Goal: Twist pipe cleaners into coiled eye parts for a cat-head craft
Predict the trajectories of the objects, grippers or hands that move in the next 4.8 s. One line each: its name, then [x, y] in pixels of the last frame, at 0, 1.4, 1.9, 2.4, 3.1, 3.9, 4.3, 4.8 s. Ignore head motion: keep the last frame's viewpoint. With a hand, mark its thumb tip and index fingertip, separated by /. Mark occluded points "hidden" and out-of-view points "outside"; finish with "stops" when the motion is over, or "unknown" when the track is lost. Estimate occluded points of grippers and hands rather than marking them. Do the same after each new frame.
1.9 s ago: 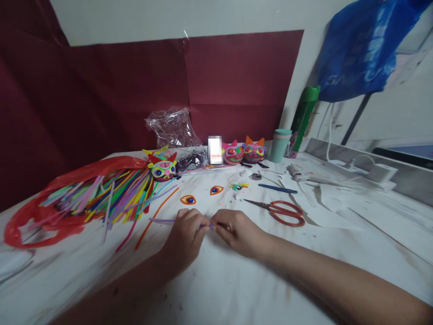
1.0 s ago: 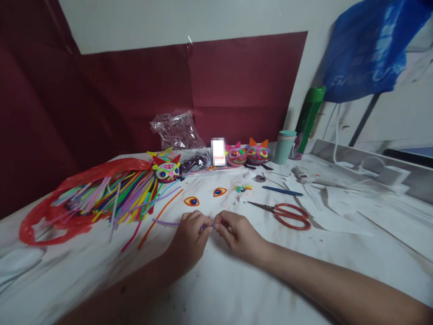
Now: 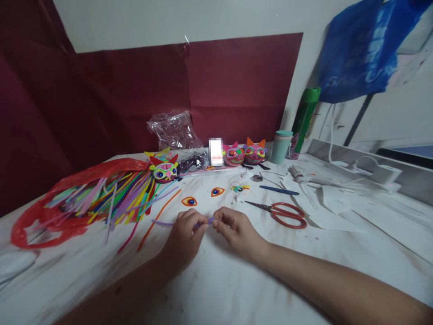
right hand: [212, 221]/[216, 229] [213, 225]/[215, 231] [209, 228]/[210, 230] [211, 221]/[215, 229] [209, 226]/[211, 226] [216, 227]/[215, 233] [208, 223]/[208, 224] [212, 221]/[215, 229]

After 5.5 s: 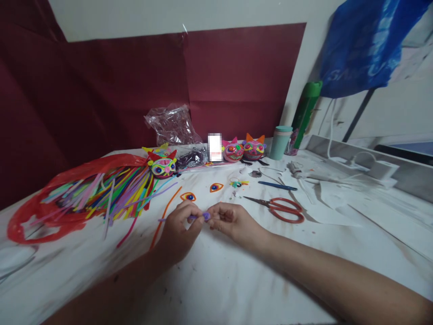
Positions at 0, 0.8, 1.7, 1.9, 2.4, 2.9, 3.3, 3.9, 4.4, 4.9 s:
purple pipe cleaner: [199, 217] [202, 221] [185, 200] [177, 196] [172, 194] [171, 194] [166, 192] [168, 190] [176, 196] [177, 194]
left hand: [200, 217]/[202, 223] [205, 221]/[206, 229] [188, 201]/[189, 205] [180, 196]/[181, 199] [174, 194]/[176, 197] [172, 194]/[174, 197] [168, 191]/[170, 195] [170, 191]/[172, 195] [177, 195]/[178, 199] [179, 195]/[180, 198]
right hand: [206, 222]/[208, 223] [214, 222]/[213, 229] [204, 251]/[191, 235] [201, 307]/[184, 261] [195, 295]/[189, 247] [185, 259]/[190, 225] [160, 279]/[168, 237] [193, 244]/[200, 214] [236, 255]/[223, 218] [273, 205]/[272, 203]

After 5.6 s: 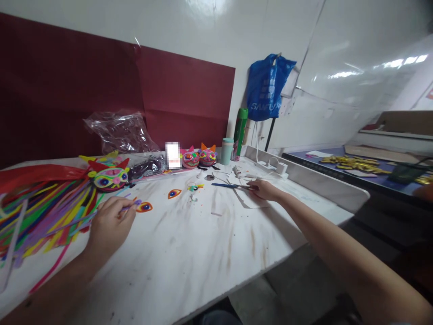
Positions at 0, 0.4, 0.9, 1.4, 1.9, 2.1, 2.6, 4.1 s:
right hand: [251, 190]/[245, 186] [255, 193]/[251, 193] [239, 209]/[231, 212] [214, 232]/[200, 212] [201, 242]/[187, 214] [195, 253]/[179, 224] [173, 230]/[174, 210] unknown

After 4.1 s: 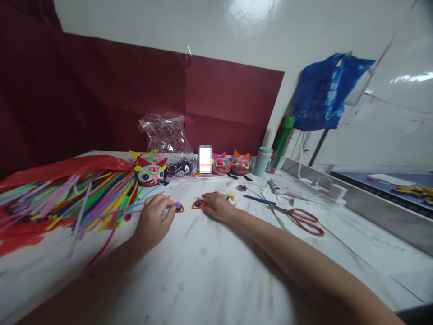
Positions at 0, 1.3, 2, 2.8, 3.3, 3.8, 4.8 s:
purple pipe cleaner: [172, 207] [168, 203] [171, 205] [167, 203] [190, 224] [195, 227] [198, 230]
orange-rimmed coiled eye piece: hidden [193, 221] [193, 221] [194, 214] [202, 207] stops
left hand: [173, 206]/[175, 209] [170, 203]/[172, 207] [171, 205]/[174, 209] [168, 201]/[170, 205] [192, 222]/[192, 230] [195, 228]/[196, 234] [198, 231]/[200, 238]

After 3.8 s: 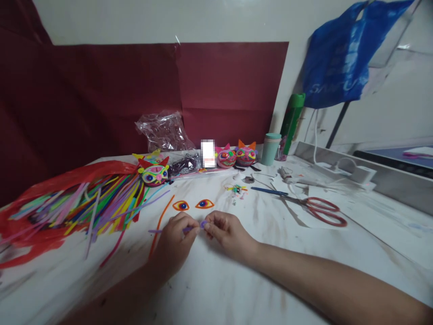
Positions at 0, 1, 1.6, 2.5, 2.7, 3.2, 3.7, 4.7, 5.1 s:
purple pipe cleaner: [196, 227] [198, 230] [199, 237] [198, 232] [197, 232] [196, 230] [198, 233] [198, 234] [203, 245]
left hand: [196, 227]/[197, 234] [198, 231]/[200, 238] [199, 237]/[202, 244] [199, 232]/[200, 240] [197, 233]/[198, 240] [196, 231]/[197, 239] [199, 232]/[200, 240] [197, 233]/[198, 241] [200, 242]/[203, 252]
right hand: [202, 224]/[207, 232] [204, 226]/[208, 233] [211, 237]/[207, 242] [204, 230]/[208, 239] [205, 232]/[208, 240] [202, 238]/[205, 237] [206, 231]/[209, 239] [208, 234]/[208, 242] [216, 247]/[209, 254]

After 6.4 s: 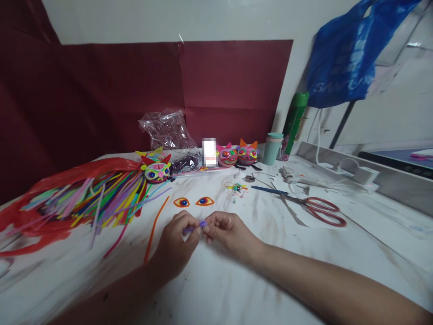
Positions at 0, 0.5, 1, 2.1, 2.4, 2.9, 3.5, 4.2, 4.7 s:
right hand: [202, 228]/[206, 232] [209, 231]/[208, 237] [201, 230]/[202, 228] [203, 227]/[203, 230] [202, 226]/[205, 231] [209, 233]/[209, 240] [202, 227]/[205, 231] [205, 220]/[208, 229] [203, 225]/[204, 230]

